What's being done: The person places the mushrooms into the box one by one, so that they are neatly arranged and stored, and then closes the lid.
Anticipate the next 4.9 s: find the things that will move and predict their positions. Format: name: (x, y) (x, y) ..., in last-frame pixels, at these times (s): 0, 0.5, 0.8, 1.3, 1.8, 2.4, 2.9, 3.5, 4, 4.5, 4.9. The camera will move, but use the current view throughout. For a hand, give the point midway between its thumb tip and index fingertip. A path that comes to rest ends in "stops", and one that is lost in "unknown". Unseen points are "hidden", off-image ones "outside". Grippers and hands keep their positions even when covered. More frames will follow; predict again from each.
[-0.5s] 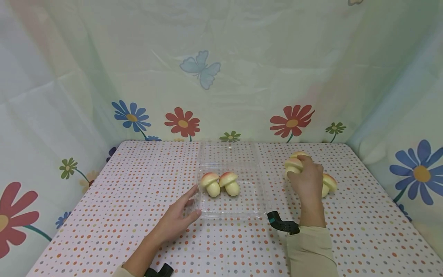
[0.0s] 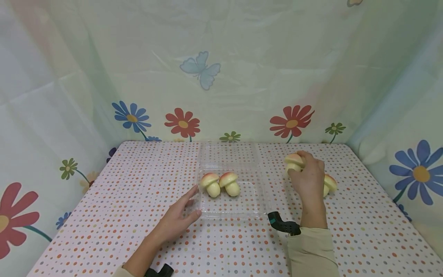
cream toy mushroom with reddish cap: (294, 164) (291, 161) (289, 159) (287, 157) (280, 156) (271, 158) (263, 162) (258, 165) (255, 168) (253, 170) (252, 171)
right hand: (306, 161) (303, 159) (301, 156) (299, 155) (291, 154) (281, 157) (274, 161) (268, 165) (264, 167) (262, 169) (261, 169)

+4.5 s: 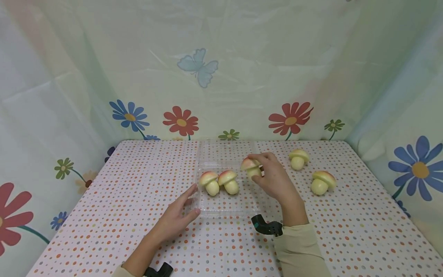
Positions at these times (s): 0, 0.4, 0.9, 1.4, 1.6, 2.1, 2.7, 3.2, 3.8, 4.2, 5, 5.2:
cream toy mushroom with reddish cap: (252, 168) (251, 169) (248, 172) (247, 175) (246, 177) (245, 178) (245, 179) (246, 179) stops
right hand: (261, 166) (260, 167) (258, 171) (256, 174) (256, 176) (254, 177) (255, 178) (255, 177) (255, 174) (257, 170) (266, 161) (270, 158)

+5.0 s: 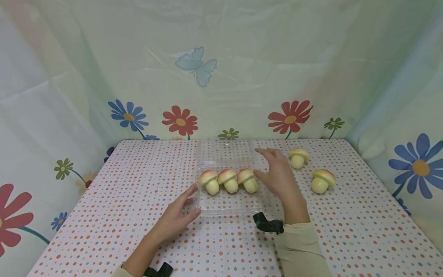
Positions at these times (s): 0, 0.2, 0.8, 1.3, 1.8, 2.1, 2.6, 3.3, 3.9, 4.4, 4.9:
right hand: (266, 160) (270, 157) (283, 150) (296, 147) (311, 148) (319, 154) (324, 159) (324, 170) (332, 176) stops

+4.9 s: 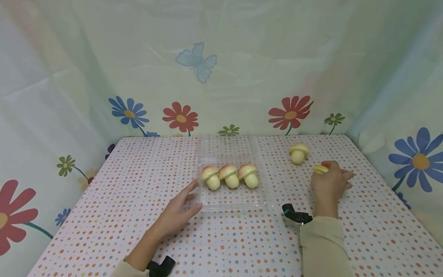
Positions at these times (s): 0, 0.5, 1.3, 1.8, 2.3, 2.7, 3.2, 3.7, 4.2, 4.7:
cream toy mushroom with reddish cap: (322, 174) (323, 175) (316, 169) (308, 163) (300, 160) (295, 158) (288, 157) (278, 155) (270, 156) (258, 160)
right hand: (332, 170) (333, 172) (327, 167) (320, 160) (311, 157) (305, 156) (299, 154) (288, 156) (278, 158) (266, 162)

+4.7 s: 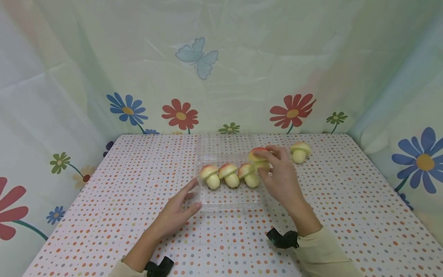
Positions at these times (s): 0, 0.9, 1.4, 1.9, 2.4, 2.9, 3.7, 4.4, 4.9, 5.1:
cream toy mushroom with reddish cap: (260, 160) (240, 169) (234, 173) (229, 180) (224, 187) (223, 190) stops
right hand: (268, 162) (245, 172) (240, 176) (234, 183) (230, 189) (230, 192) (229, 194) (229, 190) (234, 181) (236, 178)

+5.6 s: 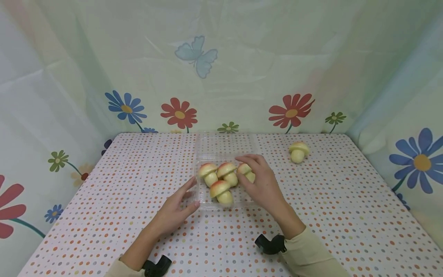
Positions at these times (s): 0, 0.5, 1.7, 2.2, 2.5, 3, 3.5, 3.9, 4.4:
right hand: (247, 166) (253, 162) (286, 145) (298, 145) (303, 144) (308, 144) stops

